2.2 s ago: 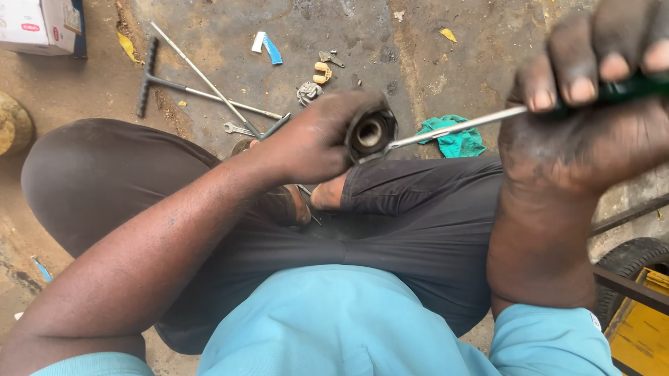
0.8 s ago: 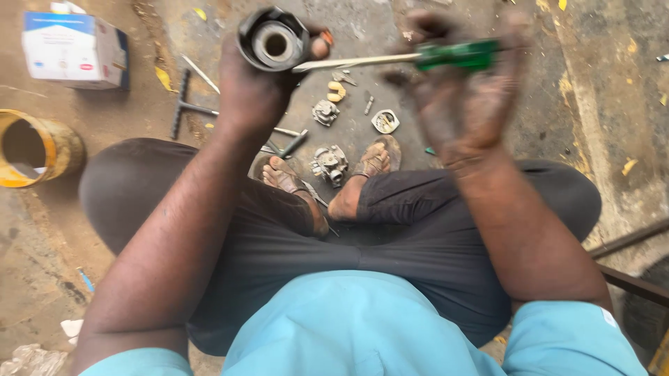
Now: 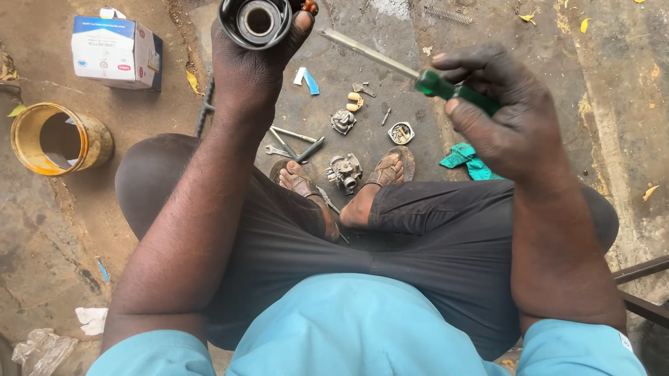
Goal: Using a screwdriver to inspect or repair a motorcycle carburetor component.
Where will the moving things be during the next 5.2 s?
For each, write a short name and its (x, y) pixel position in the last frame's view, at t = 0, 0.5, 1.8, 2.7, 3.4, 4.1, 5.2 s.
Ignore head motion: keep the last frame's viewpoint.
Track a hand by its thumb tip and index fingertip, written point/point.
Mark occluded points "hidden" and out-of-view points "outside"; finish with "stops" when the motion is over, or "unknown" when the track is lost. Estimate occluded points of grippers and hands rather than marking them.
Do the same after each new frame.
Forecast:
green-handled screwdriver: (429, 82) (421, 80) (416, 80) (416, 79) (435, 84) (423, 94) (412, 102)
black round carburetor diaphragm slide: (257, 19) (259, 23) (268, 38) (268, 38) (313, 32) (317, 38) (340, 57)
small orange plastic retainer: (310, 7) (312, 11) (325, 26) (333, 29) (326, 29) (325, 36) hidden
left hand: (309, 25)/(292, 8) (312, 28)/(291, 14) (331, 47)/(314, 17) (336, 51)/(315, 25) (320, 33)/(318, 9) (329, 37)/(314, 17) (342, 49)/(345, 35)
right hand: (445, 100)/(438, 72) (447, 103)/(437, 74) (408, 99)/(407, 67) (409, 97)/(410, 70) (433, 99)/(429, 68) (421, 108)/(418, 81) (419, 111)/(409, 87)

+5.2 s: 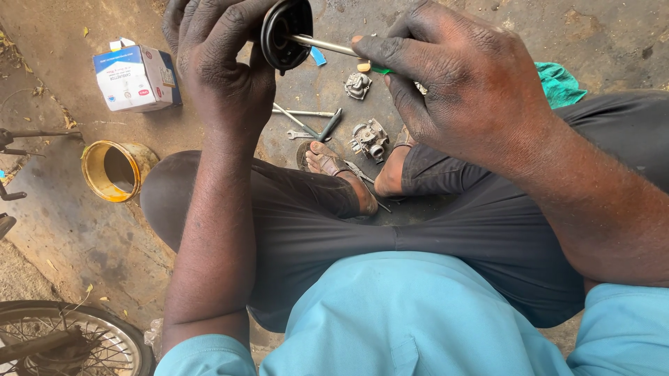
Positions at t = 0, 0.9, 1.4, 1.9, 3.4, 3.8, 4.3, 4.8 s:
green-handled screwdriver: (376, 64) (372, 71) (349, 82) (343, 86) (353, 84) (341, 106) (335, 107) (328, 113)
black round carburetor diaphragm slide: (285, 33) (301, 52) (302, 48) (301, 50) (327, 61) (331, 70) stops
left hand: (287, 23)/(279, 7) (316, 49)/(308, 29) (318, 50)/(301, 29) (315, 44)/(301, 29) (341, 58)/(337, 28) (346, 70)/(337, 32) (354, 77)/(345, 44) (352, 75)/(345, 38)
right hand: (390, 71)/(365, 47) (421, 112)/(422, 64) (390, 114)/(385, 91) (365, 122)/(370, 108) (371, 98)/(388, 65) (359, 129)/(366, 123) (348, 127)/(359, 106) (363, 135)/(369, 115)

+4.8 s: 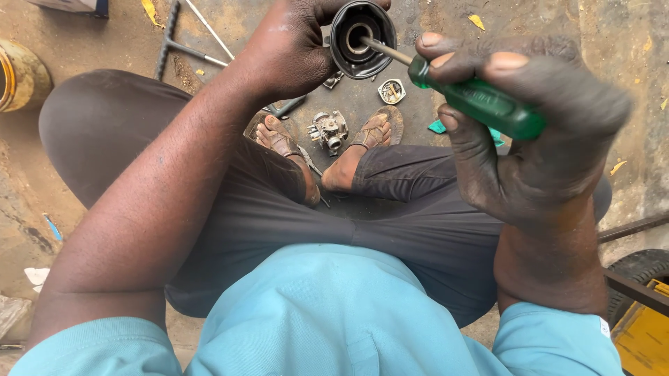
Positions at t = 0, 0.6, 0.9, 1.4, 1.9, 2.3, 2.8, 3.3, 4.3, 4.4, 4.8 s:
green-handled screwdriver: (422, 70) (419, 84) (421, 83) (411, 84) (403, 87) (408, 89) (391, 94) (408, 96) (391, 87) (396, 85) (403, 73)
black round carburetor diaphragm slide: (362, 39) (366, 53) (367, 54) (365, 59) (365, 63) (365, 64) (365, 71) (369, 66) (364, 43) stops
left hand: (376, 54)/(384, 13) (374, 60)/(387, 15) (372, 64)/(383, 32) (373, 68)/(388, 27) (371, 73)/(388, 32) (373, 73)/(391, 35) (371, 80)/(391, 40) (378, 82)/(387, 51) (376, 55)/(378, 30) stops
right hand: (439, 108)/(492, 83) (441, 124)/(466, 118) (446, 129)/(476, 111) (428, 126)/(458, 117) (418, 133)/(454, 120) (428, 139)/(462, 113) (407, 130)/(446, 106) (434, 134)/(492, 110) (409, 132)/(438, 127) (420, 133)/(446, 123) (432, 112)/(485, 94)

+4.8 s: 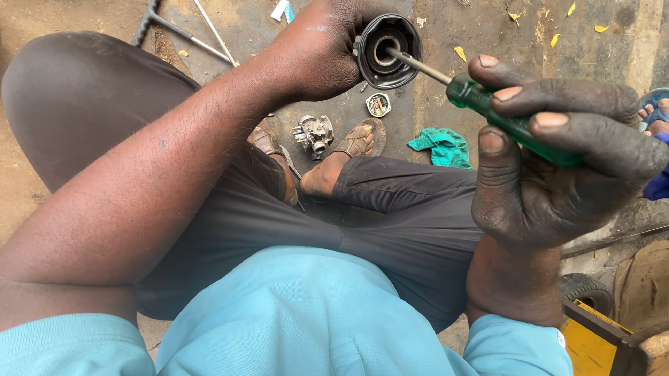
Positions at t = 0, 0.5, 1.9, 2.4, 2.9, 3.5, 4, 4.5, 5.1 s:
green-handled screwdriver: (462, 91) (446, 95) (457, 99) (454, 99) stops
right hand: (480, 131)/(548, 123) (457, 136)/(524, 116) (471, 145)/(542, 127) (464, 144)/(531, 129) (454, 149)/(509, 140) (460, 148)/(519, 135) (462, 144)/(520, 130) (458, 145)/(519, 136) (456, 143)/(516, 134)

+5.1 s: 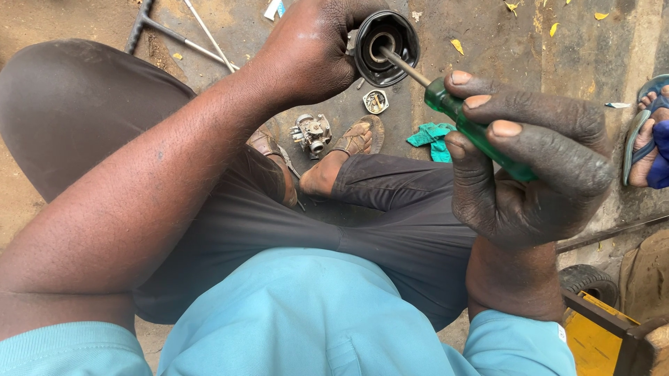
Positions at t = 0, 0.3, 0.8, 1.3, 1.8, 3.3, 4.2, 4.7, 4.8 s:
green-handled screwdriver: (438, 94) (447, 96) (447, 100) (446, 100) (449, 102) (453, 103) (581, 134) (503, 133) (482, 126)
black round carburetor diaphragm slide: (385, 48) (386, 47) (385, 44) (387, 47) (388, 43) (388, 45) (395, 69) (398, 75) (400, 77)
left hand: (396, 67)/(398, 35) (397, 65)/(401, 37) (399, 60)/(405, 25) (397, 62)/(403, 30) (397, 60)/(402, 29) (400, 59)/(406, 28) (408, 73)/(417, 31) (400, 84)/(408, 48) (401, 84)/(408, 51)
right hand: (445, 140)/(505, 129) (450, 143)/(521, 129) (450, 156)/(503, 149) (451, 150)/(517, 142) (454, 147)/(519, 147) (452, 149)/(533, 144) (595, 183)/(663, 171) (542, 164)/(615, 136) (498, 178)/(608, 161)

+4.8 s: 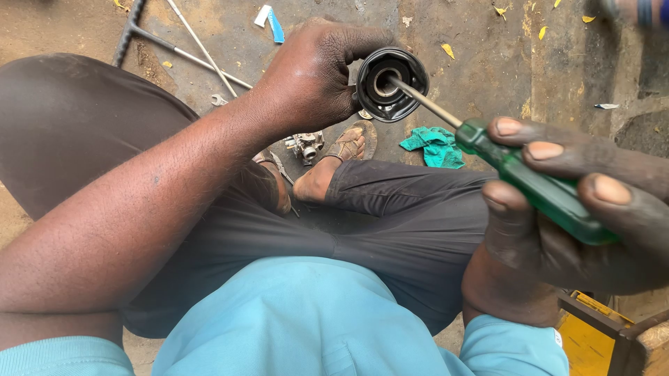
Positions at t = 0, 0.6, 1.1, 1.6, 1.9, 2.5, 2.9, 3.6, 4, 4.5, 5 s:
green-handled screwdriver: (471, 136) (469, 128) (460, 128) (450, 124) (450, 124) (446, 124) (448, 127) (438, 128) stops
left hand: (392, 91)/(398, 58) (390, 91)/(399, 57) (392, 90)/(397, 58) (386, 84)/(393, 52) (387, 83)/(390, 54) (385, 87)/(391, 53) (385, 84)/(391, 51) (383, 82)/(388, 50) (385, 82)/(388, 52) (384, 80)/(389, 50) (390, 80)/(395, 48)
right hand: (489, 186)/(595, 172) (494, 185)/(588, 182) (482, 172)/(586, 162) (468, 180)/(524, 163) (467, 177)/(515, 158) (462, 176)/(509, 162) (466, 177)/(515, 165) (440, 183)/(483, 177) (451, 175)/(494, 171) (434, 184)/(480, 181) (454, 178)/(515, 170)

